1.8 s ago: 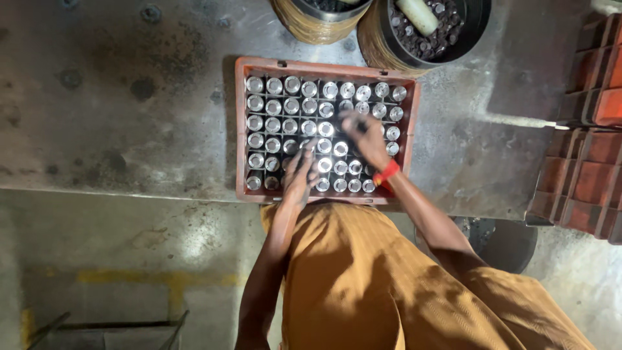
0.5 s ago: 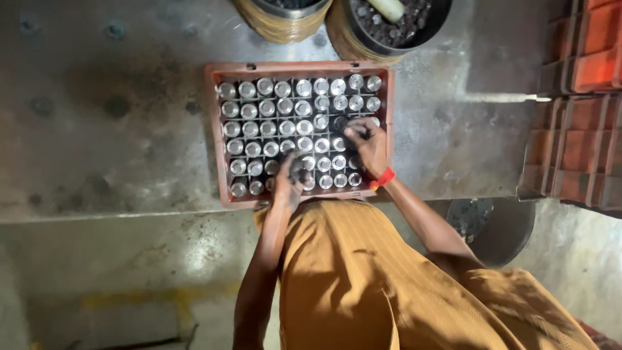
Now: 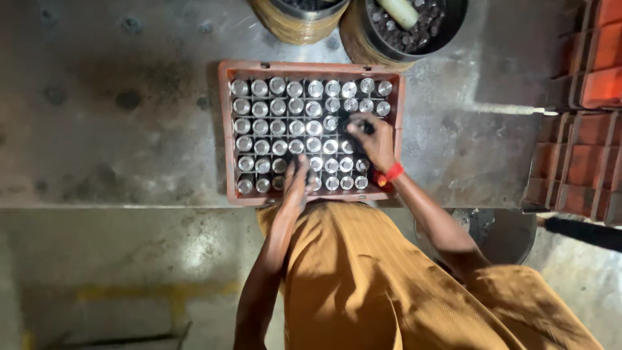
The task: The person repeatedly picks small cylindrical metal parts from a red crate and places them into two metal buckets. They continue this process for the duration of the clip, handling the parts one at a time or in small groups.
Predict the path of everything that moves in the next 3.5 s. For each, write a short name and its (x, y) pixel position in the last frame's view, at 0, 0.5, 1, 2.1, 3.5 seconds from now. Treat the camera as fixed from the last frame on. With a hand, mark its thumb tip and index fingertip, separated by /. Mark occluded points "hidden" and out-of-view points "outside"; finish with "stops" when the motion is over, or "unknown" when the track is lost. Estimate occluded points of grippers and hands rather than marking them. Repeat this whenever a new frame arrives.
left hand: (304, 156)/(309, 162) (298, 158)/(311, 166) (302, 161)/(309, 155) (326, 174)/(329, 159) (282, 169)/(319, 154)
right hand: (347, 129)/(351, 118) (351, 130)/(353, 123) (349, 107)/(349, 102) (335, 173)/(327, 161) (369, 132)/(375, 123)

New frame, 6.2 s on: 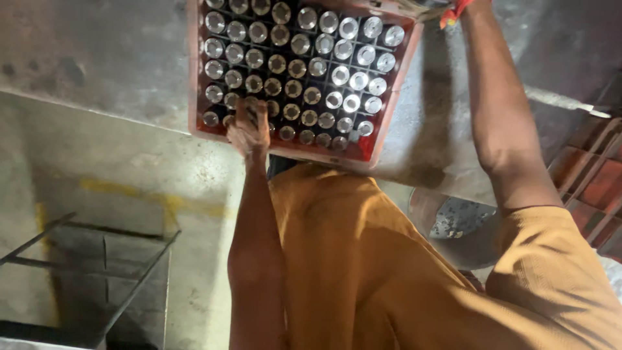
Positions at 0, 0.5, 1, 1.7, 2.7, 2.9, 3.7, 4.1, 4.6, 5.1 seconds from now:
handful of small dark metal parts: hidden hidden hidden (306, 117) (252, 122) (239, 125) (248, 121) hidden hidden hidden
left hand: (263, 92)/(250, 99) (264, 102)/(257, 99) (236, 97)/(245, 95) (306, 88)/(318, 92) (242, 102)/(255, 103) (229, 105)/(241, 104) (237, 101)/(252, 104) (254, 83)/(264, 86) (287, 72)/(291, 70) (297, 65)/(299, 68)

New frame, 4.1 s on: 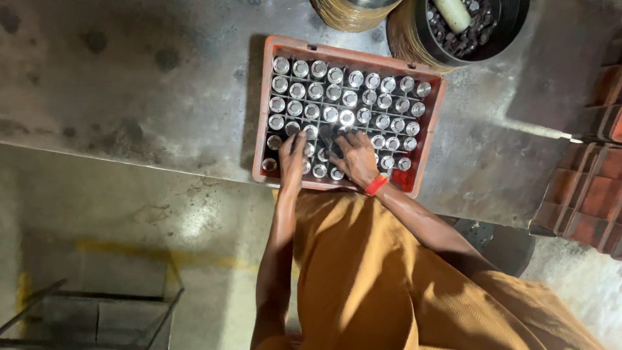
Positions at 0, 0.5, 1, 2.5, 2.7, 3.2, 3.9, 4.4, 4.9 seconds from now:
handful of small dark metal parts: hidden hidden hidden (351, 169) (357, 167) (350, 164) (353, 172) (361, 178) (366, 191)
left hand: (304, 134)/(310, 135) (334, 123)/(335, 122) (340, 117)/(341, 120) (361, 152)/(369, 144) (365, 153)/(369, 148) (345, 139)/(356, 152) (359, 156)/(348, 144) (369, 178)/(361, 156) (363, 196)/(367, 163)
right hand: (331, 158)/(340, 141) (331, 161)/(338, 144) (327, 157)/(335, 144) (399, 139)/(400, 135) (382, 153)/(380, 147) (415, 99)/(423, 96) (356, 175)/(353, 165) (364, 189)/(358, 174) (364, 201)/(358, 192)

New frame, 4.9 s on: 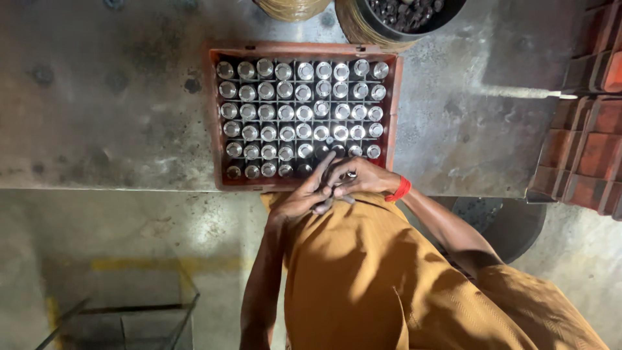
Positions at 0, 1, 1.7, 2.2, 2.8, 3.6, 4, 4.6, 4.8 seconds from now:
handful of small dark metal parts: (335, 185) (294, 183) (281, 188) (290, 184) (312, 190) hidden hidden hidden hidden
left hand: (332, 191)/(333, 155) (288, 168)/(298, 162) (262, 177)/(281, 168) (283, 175)/(286, 165) (309, 174)/(318, 171) (418, 194)/(411, 196) (332, 205)/(335, 203) (235, 105)/(198, 105) (230, 95)/(211, 99)
right hand: (335, 195)/(328, 186) (379, 54)/(425, 33) (347, 140)/(329, 135) (354, 143)/(357, 132) (438, 243)/(455, 234) (384, 171)/(385, 179) (443, 93)/(407, 87) outside outside

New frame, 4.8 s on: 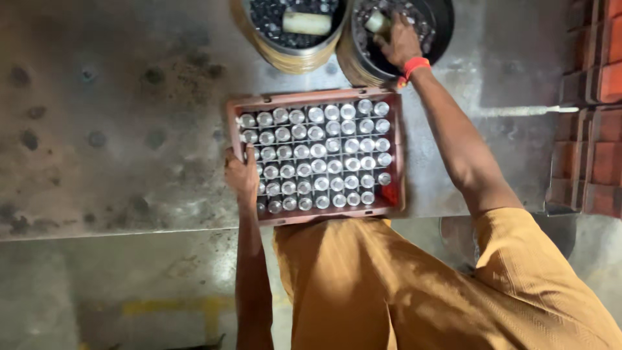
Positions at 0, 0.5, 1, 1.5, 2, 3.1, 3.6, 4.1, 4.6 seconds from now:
cream plastic cylinder tool: (379, 22) (432, 42) (411, 167) (402, 175) (405, 132) (397, 83) (373, 108) (369, 101) (404, 122)
left hand: (251, 141)/(234, 146) (254, 138)/(244, 148) (254, 136)/(245, 147) (252, 134)/(240, 145) (250, 135)/(241, 150) (248, 137)/(214, 134) stops
right hand: (368, 31)/outside (425, 37)/(450, 11) (410, 172)/(427, 147) (394, 184)/(400, 172) (396, 143)/(405, 130) (375, 98)/(391, 73) (363, 123)/(371, 104) (359, 112)/(365, 94) (381, 142)/(393, 129)

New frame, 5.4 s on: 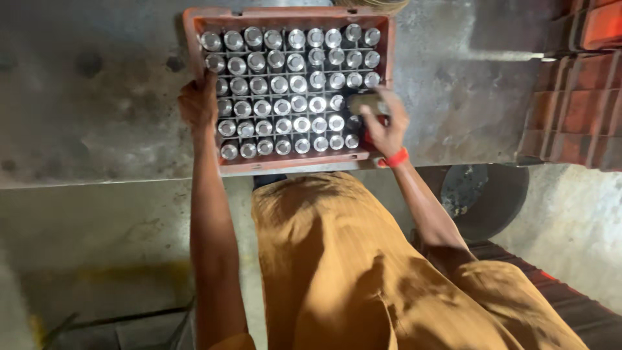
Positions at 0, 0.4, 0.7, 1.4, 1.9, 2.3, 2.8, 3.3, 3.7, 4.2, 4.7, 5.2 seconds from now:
cream plastic cylinder tool: (369, 103) (384, 124) (363, 148) (332, 149) (318, 126) (318, 140) (331, 102) (350, 63) (305, 56) (341, 19) (334, 19) (289, 8)
left hand: (215, 64)/(205, 85) (212, 63)/(203, 82) (209, 64)/(205, 87) (216, 69)/(204, 81) (219, 70)/(209, 84) (219, 71)/(209, 85) (212, 71)/(169, 64) (206, 68)/(157, 58) (206, 70)/(159, 60) (208, 70)/(163, 61) (212, 71)/(165, 61) (217, 73)/(171, 64)
right hand: (363, 110)/(378, 94) (364, 129)/(383, 115) (352, 150)/(364, 139) (327, 158)/(334, 144) (312, 133)/(319, 118) (315, 146)/(320, 136) (328, 107)/(342, 85) (336, 73)/(350, 49) (304, 67)/(307, 46) (329, 32)/(352, 4) (333, 32)/outside (280, 25)/outside

